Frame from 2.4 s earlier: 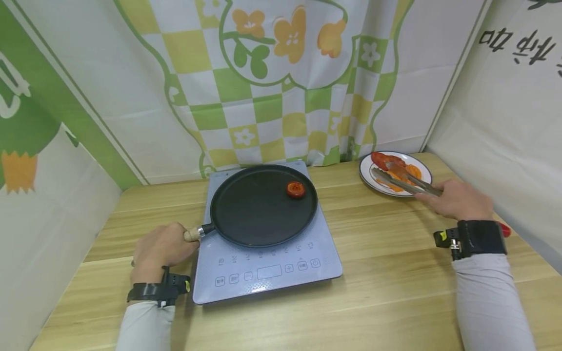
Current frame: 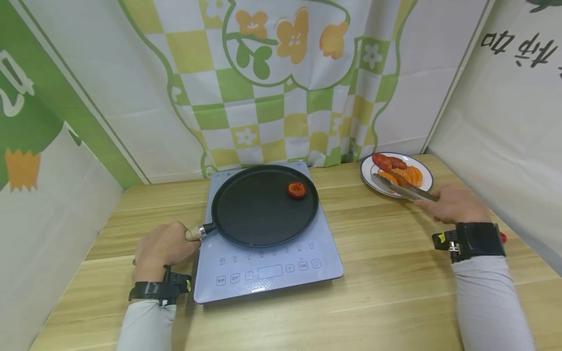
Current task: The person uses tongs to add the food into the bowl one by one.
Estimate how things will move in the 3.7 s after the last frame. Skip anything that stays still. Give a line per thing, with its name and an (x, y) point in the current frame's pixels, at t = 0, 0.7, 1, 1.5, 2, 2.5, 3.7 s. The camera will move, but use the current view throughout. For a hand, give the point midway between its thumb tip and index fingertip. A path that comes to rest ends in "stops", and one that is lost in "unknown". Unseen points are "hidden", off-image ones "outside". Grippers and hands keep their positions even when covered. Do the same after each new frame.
orange salmon slice: (389, 179) (384, 183) (383, 181) (383, 182) (382, 182) (382, 181) (374, 174)
right hand: (411, 208) (408, 205) (410, 202) (410, 201) (411, 205) (411, 204) (406, 198)

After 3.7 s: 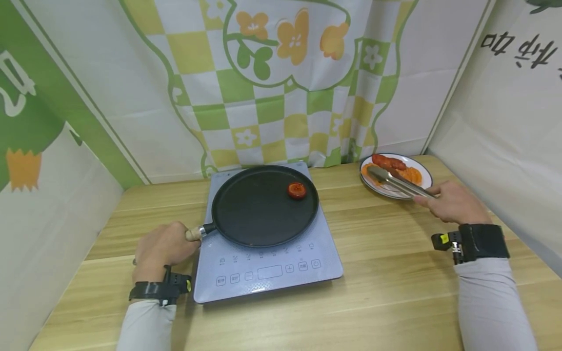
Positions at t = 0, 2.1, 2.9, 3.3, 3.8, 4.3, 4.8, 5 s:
metal tongs with red handles: (416, 190) (399, 191) (392, 192) (390, 191) (384, 192) (380, 192) (375, 194) (372, 195)
orange salmon slice: (374, 175) (352, 176) (344, 176) (339, 177) (333, 177) (328, 179) (321, 180) (318, 182)
right hand: (405, 198) (390, 197) (386, 197) (383, 198) (378, 201) (375, 205) (373, 206) (371, 207)

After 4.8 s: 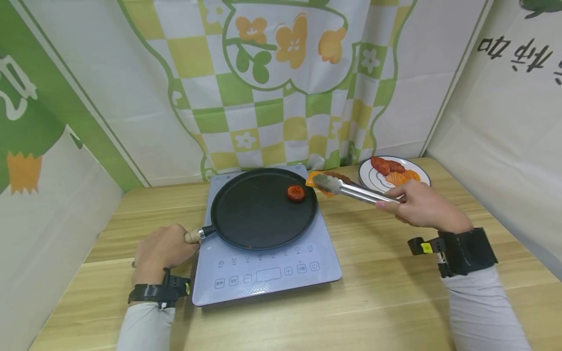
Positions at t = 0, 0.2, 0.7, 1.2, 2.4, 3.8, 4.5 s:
metal tongs with red handles: (373, 196) (370, 197) (364, 200) (356, 203) (342, 216) stops
orange salmon slice: (320, 182) (317, 184) (309, 188) (301, 193) (287, 211) stops
right hand: (372, 208) (369, 209) (363, 212) (353, 214) (337, 225) (334, 229) (334, 229)

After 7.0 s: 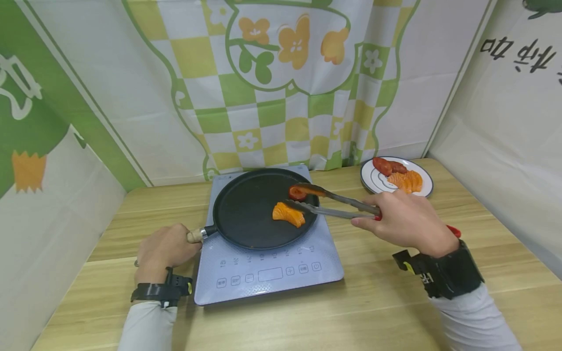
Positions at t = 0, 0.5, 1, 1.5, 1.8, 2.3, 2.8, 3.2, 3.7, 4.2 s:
metal tongs with red handles: (355, 209) (358, 206) (362, 204) (367, 199) (368, 199) (372, 196) (375, 194) (378, 194) (381, 192) (385, 191)
right hand: (348, 219) (349, 214) (354, 213) (357, 208) (359, 204) (362, 202) (365, 200) (368, 198) (371, 197) (374, 196)

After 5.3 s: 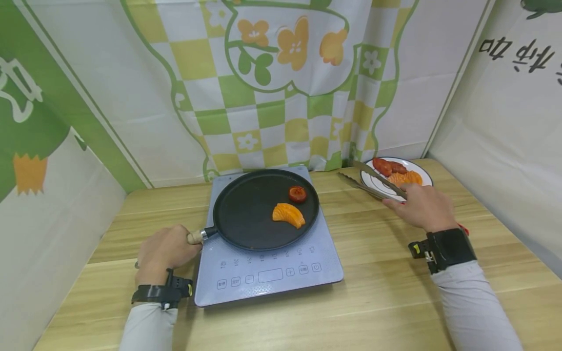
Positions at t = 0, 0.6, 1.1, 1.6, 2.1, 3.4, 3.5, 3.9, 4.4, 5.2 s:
metal tongs with red handles: (391, 190) (394, 189) (397, 188) (401, 186) stops
right hand: (378, 195) (383, 197) (387, 200) (395, 203) (400, 202) (400, 199) (399, 198) stops

